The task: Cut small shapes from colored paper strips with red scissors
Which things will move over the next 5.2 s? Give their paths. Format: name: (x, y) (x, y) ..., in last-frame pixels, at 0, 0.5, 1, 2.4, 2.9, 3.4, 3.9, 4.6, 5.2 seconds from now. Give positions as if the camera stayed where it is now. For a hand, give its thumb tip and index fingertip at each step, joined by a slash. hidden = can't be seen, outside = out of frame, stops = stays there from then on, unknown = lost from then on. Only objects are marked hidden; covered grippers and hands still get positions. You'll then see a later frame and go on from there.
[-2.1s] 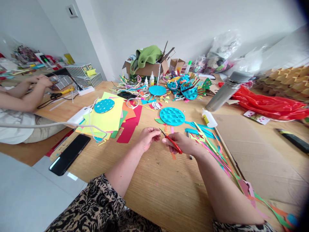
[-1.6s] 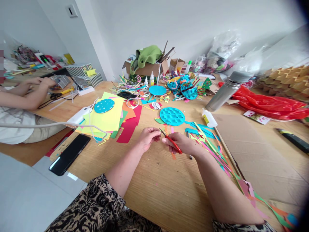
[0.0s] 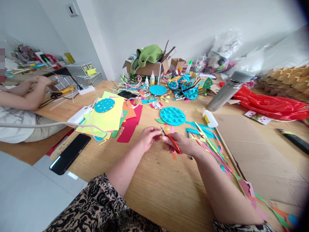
red scissors: (171, 140) (171, 140) (171, 140) (172, 142) (174, 142) (174, 142) (175, 143) (184, 133) (187, 131)
small yellow-green paper strip: (162, 130) (161, 131) (161, 131) (161, 131) (161, 132) (161, 132) (161, 132) (149, 130) (144, 140)
left hand: (163, 132)/(160, 132) (162, 132)/(160, 132) (162, 132)/(160, 133) (161, 133)/(160, 134) (162, 135)/(160, 135) (161, 135)/(160, 135) (161, 135)/(160, 135) (150, 130)/(149, 131) (145, 139)/(139, 140)
right hand: (160, 138)/(167, 147) (161, 140)/(168, 147) (160, 140)/(169, 149) (161, 142)/(169, 150) (162, 144)/(172, 153) (163, 145)/(173, 152) (163, 145)/(172, 152) (172, 132)/(181, 141) (175, 132)/(182, 140)

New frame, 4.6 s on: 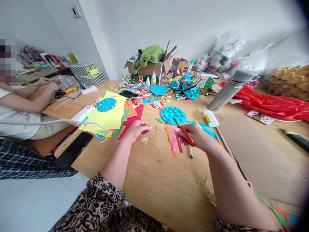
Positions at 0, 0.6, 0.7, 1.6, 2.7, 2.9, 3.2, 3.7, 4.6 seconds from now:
red scissors: (184, 131) (187, 129) (186, 129) (196, 127) (191, 127) (194, 126) (192, 127) (190, 126) (189, 126)
small yellow-green paper strip: (150, 128) (145, 138) (145, 139) hidden hidden hidden hidden hidden hidden
left hand: (151, 128)/(149, 129) (145, 138)/(140, 139) (144, 137)/(140, 138) (155, 135)/(163, 133) (151, 131)/(158, 128) (151, 130)/(156, 128) (151, 129)/(155, 127) (150, 132)/(156, 129) (148, 127)/(154, 126)
right hand: (172, 130)/(181, 140) (175, 130)/(182, 139) (175, 130)/(182, 138) (183, 126)/(189, 136) (178, 125)/(186, 136) (179, 124)/(187, 136) (178, 125)/(185, 135) (178, 125)/(184, 134) (177, 125)/(181, 133)

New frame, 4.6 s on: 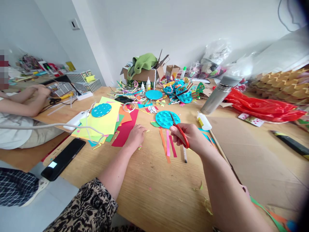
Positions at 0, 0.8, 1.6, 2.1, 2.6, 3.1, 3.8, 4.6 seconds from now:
red scissors: (179, 130) (164, 135) (166, 133) (165, 133) (168, 135) (167, 136) (162, 137) (164, 137)
small yellow-green paper strip: hidden (158, 138) (158, 137) (152, 130) (145, 126) (154, 136) (158, 139) (158, 139)
left hand: (142, 132)/(148, 130) (159, 143)/(158, 129) (158, 137)/(157, 131) (154, 134)/(152, 129) (145, 128)/(142, 125) (155, 138)/(154, 135) (158, 143)/(157, 138) (159, 142)/(156, 137)
right hand: (168, 129)/(173, 137) (157, 139)/(162, 138) (156, 138)/(161, 134) (158, 139)/(161, 134) (162, 144)/(163, 139) (164, 141)/(166, 139) stops

